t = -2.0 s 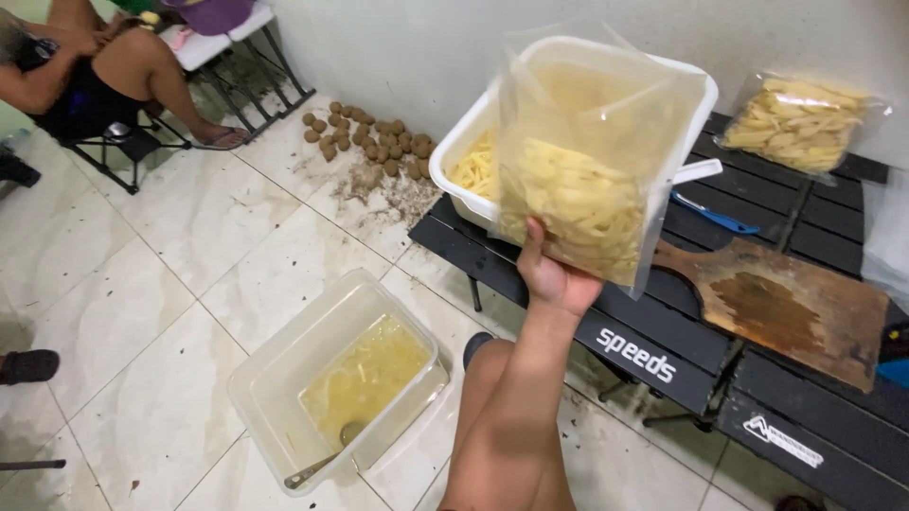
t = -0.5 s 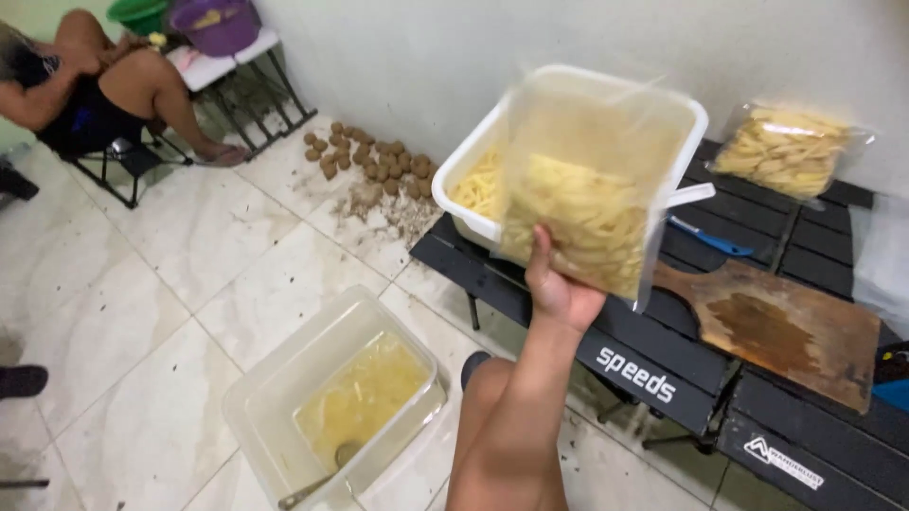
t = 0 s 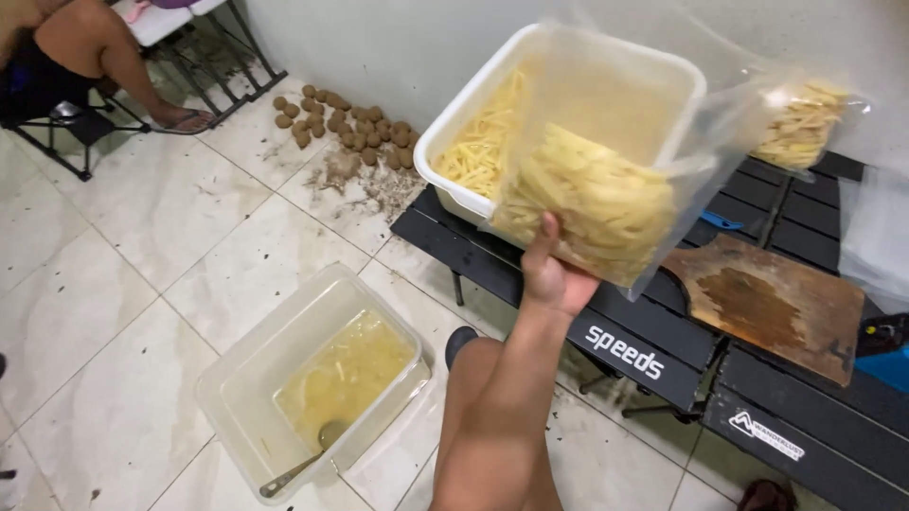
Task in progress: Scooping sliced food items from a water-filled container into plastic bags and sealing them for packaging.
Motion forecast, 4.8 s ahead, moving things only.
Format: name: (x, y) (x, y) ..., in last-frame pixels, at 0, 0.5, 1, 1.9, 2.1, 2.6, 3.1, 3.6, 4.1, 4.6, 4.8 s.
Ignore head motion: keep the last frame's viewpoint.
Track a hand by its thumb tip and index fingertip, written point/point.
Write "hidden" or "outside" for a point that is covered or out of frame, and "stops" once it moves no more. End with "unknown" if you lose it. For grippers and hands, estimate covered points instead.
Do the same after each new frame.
clear plastic bag partly filled with potato strips: (604, 170) (513, 164) (463, 171) (440, 178) (434, 178) (437, 173) (429, 170) (427, 170) (433, 168) (438, 167) (429, 167)
white plastic rice paddle: (682, 169) (682, 169) (598, 185) (585, 160) (583, 150) (566, 157) (582, 162) (592, 168) (591, 183) (598, 198) (585, 195)
left hand: (547, 207)/(573, 170) (472, 209)/(493, 170) (410, 227)/(426, 187) (393, 224)/(418, 187) (392, 225)/(417, 189) (398, 218)/(410, 185) (393, 218)/(407, 186) (391, 218)/(413, 185) stops

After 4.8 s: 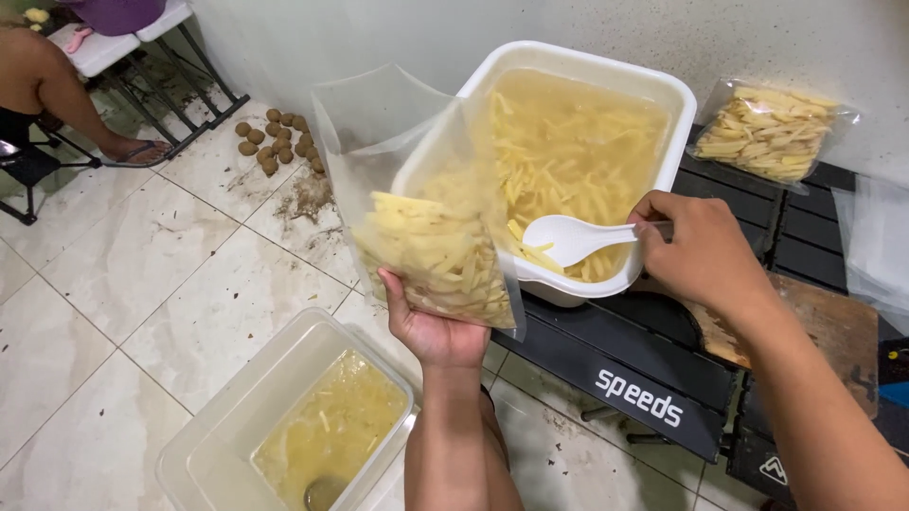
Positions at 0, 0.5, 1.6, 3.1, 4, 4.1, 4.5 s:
clear plastic bag partly filled with potato strips: (419, 213) (416, 216) (420, 217) (418, 214) (408, 219) (401, 218) (400, 218)
white plastic rice paddle: (596, 236) (609, 221) (625, 211) (590, 188) (560, 215) (559, 211) (561, 224)
left hand: (386, 273)/(405, 228) (382, 274)/(401, 229) (385, 272)/(404, 228) (386, 269)/(405, 225) (370, 270)/(390, 231) stops
right hand: (646, 225)/(635, 236) (648, 210)/(638, 212) (664, 192)/(661, 193) (633, 173)/(626, 177) (592, 202)/(589, 205) (592, 199)/(588, 197) (592, 212)/(589, 217)

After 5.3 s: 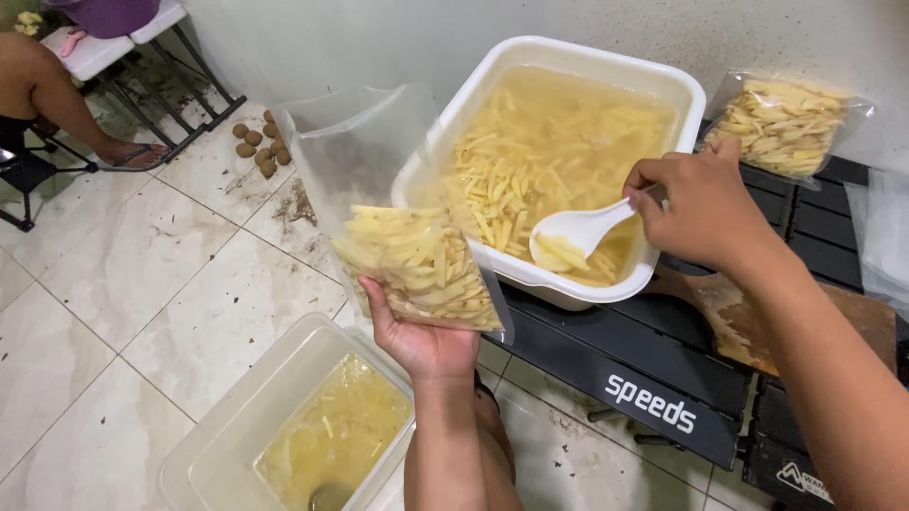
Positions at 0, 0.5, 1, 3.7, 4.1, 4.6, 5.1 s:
clear plastic bag partly filled with potato strips: (391, 223) (402, 223) (441, 219) (822, 390) (854, 409) (842, 393) (856, 405)
white plastic rice paddle: (599, 220) (606, 251) (619, 249) outside outside outside outside
left hand: (365, 279)/(378, 236) (378, 278)/(389, 239) (402, 273)/(420, 228) (759, 400)/(755, 362) (802, 426)/(793, 371) (771, 405)/(793, 369) (776, 411)/(804, 376)
right hand: (632, 193)/(629, 203) (669, 241)/(652, 242) (673, 235)/(660, 248) outside outside outside outside

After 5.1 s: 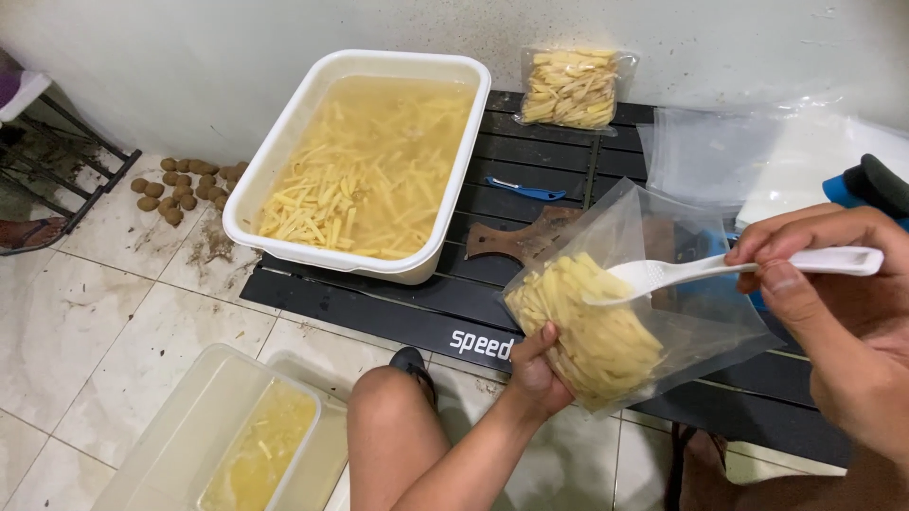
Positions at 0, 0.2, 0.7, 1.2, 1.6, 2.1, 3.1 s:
clear plastic bag partly filled with potato strips: (614, 305) (607, 302) (601, 293) (586, 290) (591, 296) (589, 289) (573, 277)
white plastic rice paddle: (703, 270) (718, 279) (711, 284) (681, 291) (689, 276) (703, 280) (704, 259)
left hand: (553, 326)/(587, 292) (534, 323)/(588, 290) (550, 324)/(589, 289) (526, 314)/(575, 280) (526, 321)/(572, 289) (524, 319)/(562, 285) (508, 306)/(545, 269)
right hand: (771, 259)/(771, 255) (796, 254)/(795, 241) (779, 276)/(788, 220) (748, 315)/(754, 258) (761, 307)/(757, 255) (792, 320)/(782, 265) (817, 260)/(817, 223)

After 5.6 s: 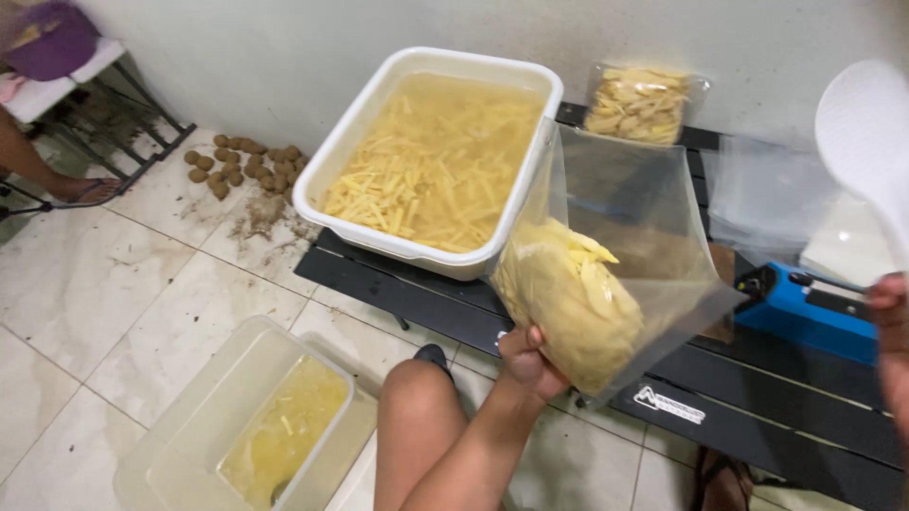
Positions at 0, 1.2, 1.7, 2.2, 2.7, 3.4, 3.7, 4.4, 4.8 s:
clear plastic bag partly filled with potato strips: (596, 273) (196, 279) (227, 248) (227, 253) (226, 251) (242, 235) (267, 229) (259, 231) (259, 228)
white plastic rice paddle: (888, 192) (408, 200) (420, 154) (445, 172) (450, 177) (458, 185) (484, 179) (474, 207) (466, 211)
left hand: (538, 332)/(573, 285) (239, 315)/(253, 262) (230, 307)/(250, 263) (232, 304)/(251, 255) (239, 302)/(258, 252) (250, 294)/(271, 243) (263, 287)/(284, 237) stops
right hand: (878, 292)/(889, 244) (434, 196)/(432, 193) (453, 162)/(449, 171) (475, 173)/(474, 175) (509, 103)/(500, 122) (479, 176)/(481, 184) (509, 166)/(508, 171) (510, 187)/(512, 204) (493, 195)/(490, 210)

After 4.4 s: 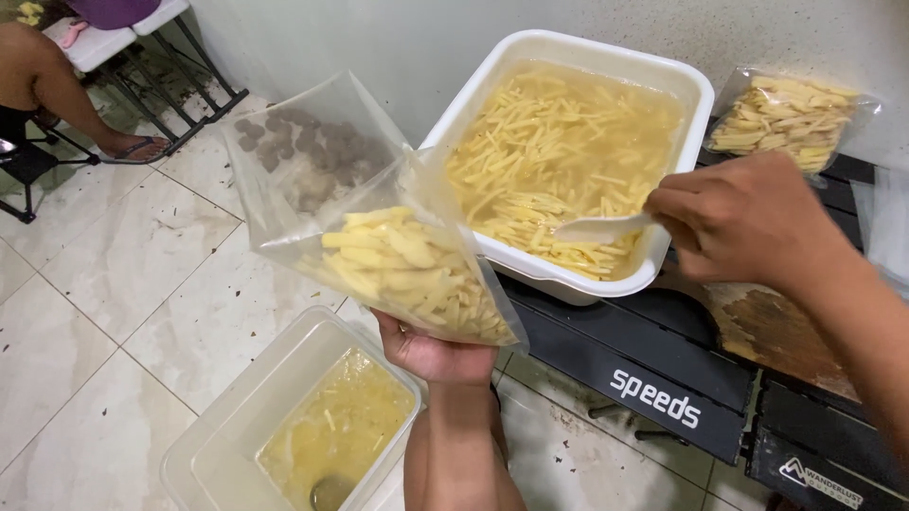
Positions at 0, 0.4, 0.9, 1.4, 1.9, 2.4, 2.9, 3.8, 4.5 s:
clear plastic bag partly filled with potato strips: (375, 230) (377, 227) (375, 227) (411, 221) (390, 222) (398, 221) (397, 220) (402, 218) (413, 217)
white plastic rice paddle: (621, 226) (602, 228) (642, 217) (628, 234) (643, 216) (618, 243) (610, 232) (608, 215) (618, 234)
left hand: (377, 299)/(400, 239) (374, 299)/(402, 237) (381, 298)/(410, 242) (397, 299)/(424, 242) (385, 297)/(412, 243) (392, 296)/(417, 241) (389, 295)/(415, 241) (391, 294)/(419, 236) (397, 290)/(422, 235)
right hand: (679, 208)/(674, 229) (643, 214)/(634, 230) (683, 192)/(674, 203) (659, 215)/(658, 237) (685, 201)/(682, 210) (650, 228)/(651, 237) (640, 221)/(641, 225) (641, 205)/(640, 213) (653, 216)/(653, 225)

